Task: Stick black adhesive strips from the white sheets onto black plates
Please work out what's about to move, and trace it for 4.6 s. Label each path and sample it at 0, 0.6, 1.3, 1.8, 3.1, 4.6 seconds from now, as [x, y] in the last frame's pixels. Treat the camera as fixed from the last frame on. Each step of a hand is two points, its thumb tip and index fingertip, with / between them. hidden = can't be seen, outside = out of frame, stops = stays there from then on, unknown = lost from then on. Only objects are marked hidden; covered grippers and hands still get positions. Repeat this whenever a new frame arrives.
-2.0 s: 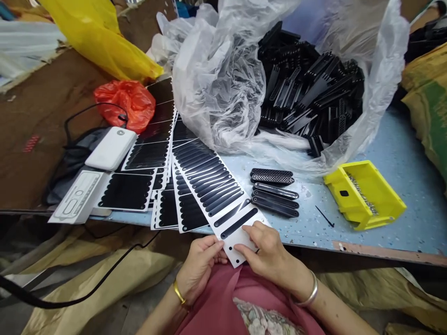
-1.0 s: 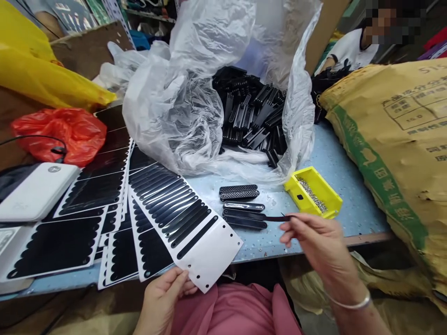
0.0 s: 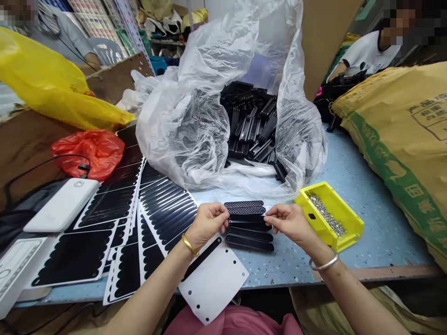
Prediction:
left hand: [235, 214]/[230, 218] [224, 209]/[225, 215] [225, 211]/[227, 213] [228, 216]/[227, 212] [229, 216]/[228, 211] [229, 211]/[228, 213]
right hand: [262, 218]/[266, 217] [257, 211]/[263, 211] [254, 210]/[260, 212] stops

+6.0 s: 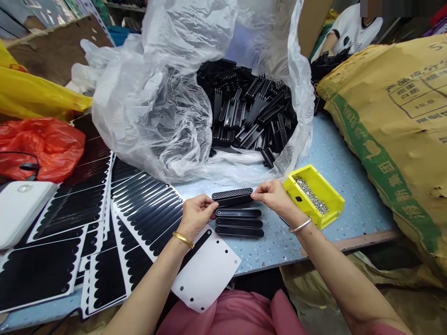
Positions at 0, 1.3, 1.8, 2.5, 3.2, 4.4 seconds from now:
white sheet of black adhesive strips: [162, 225] [162, 225] [162, 225] [162, 225] [162, 225] [163, 249]
black adhesive strip: [235, 201] [235, 202] [234, 202] [232, 202] [243, 204] [239, 212]
left hand: [221, 203]/[217, 206] [221, 203]/[217, 205] [222, 203]/[217, 206] [222, 203]/[217, 206] [242, 222]/[244, 203] [165, 303]/[168, 309]
right hand: [252, 195]/[255, 198] [252, 197]/[255, 200] [251, 197]/[256, 201] [242, 196]/[253, 206] [252, 199]/[253, 211] [227, 278]/[223, 284]

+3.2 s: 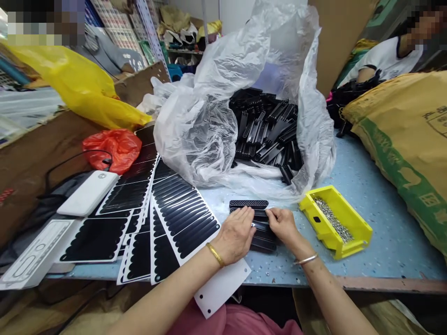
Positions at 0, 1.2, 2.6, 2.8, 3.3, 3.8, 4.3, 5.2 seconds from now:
white sheet of black adhesive strips: [192, 226] [190, 235] [189, 229] [189, 224] stops
black adhesive strip: [210, 251] [210, 251] [258, 220] [268, 206] [255, 216] [256, 205] [258, 204] [252, 209]
left hand: [256, 230]/[259, 212] [183, 285]/[183, 295] [179, 270]/[175, 286] [170, 275]/[166, 267] [242, 206]/[239, 213] [245, 202]/[242, 203] [234, 209]/[241, 201] [232, 209]/[237, 207]
right hand: [267, 210]/[268, 223] [238, 277]/[233, 282] [259, 224]/[260, 219] [289, 228]/[286, 218] [275, 217]/[274, 211] [273, 200]/[275, 203] [270, 200]/[277, 206] [259, 202]/[265, 206]

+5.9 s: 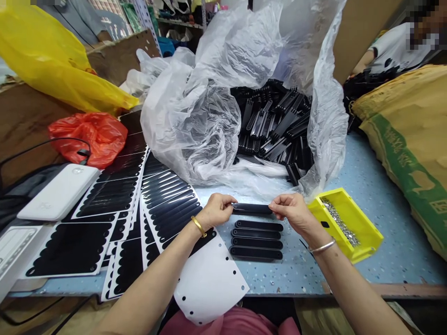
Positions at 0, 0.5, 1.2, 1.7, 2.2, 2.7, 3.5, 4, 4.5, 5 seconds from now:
left hand: [232, 208]/[239, 208] [236, 203]/[237, 209] [240, 203]/[238, 209] [240, 203]/[238, 208] [241, 203]/[238, 209] [240, 203]/[237, 208] [240, 203]/[237, 208] [238, 201]/[236, 198] [238, 217]/[247, 208] [248, 261]/[253, 213]
right hand: [267, 207]/[273, 210] [267, 206]/[272, 210] [269, 205]/[273, 208] [267, 206]/[268, 208] [269, 205]/[268, 209] [268, 205]/[269, 208] [272, 203]/[282, 203] [269, 203]/[268, 211] [272, 206]/[271, 211] [253, 277]/[254, 221]

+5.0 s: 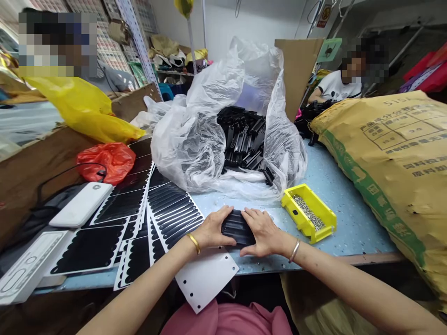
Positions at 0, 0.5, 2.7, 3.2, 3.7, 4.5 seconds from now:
stack of black plates: [237, 228] [238, 213] outside [279, 325] [260, 332] hidden
beige woven sack: hidden hidden [224, 302] [234, 316] [235, 315] [236, 313]
left hand: [234, 244]/[237, 207] [234, 206]/[227, 188] outside [231, 297]/[227, 303] unknown
right hand: [239, 256]/[238, 213] [236, 218]/[239, 206] outside [295, 330]/[294, 330] [275, 330]/[273, 327] [253, 265]/[252, 264]

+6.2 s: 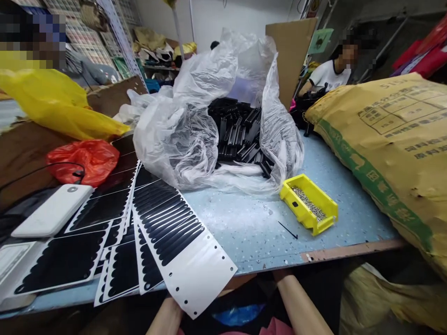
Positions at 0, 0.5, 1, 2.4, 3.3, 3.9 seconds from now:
handful of black plates: hidden hidden hidden hidden [220, 161] [224, 178]

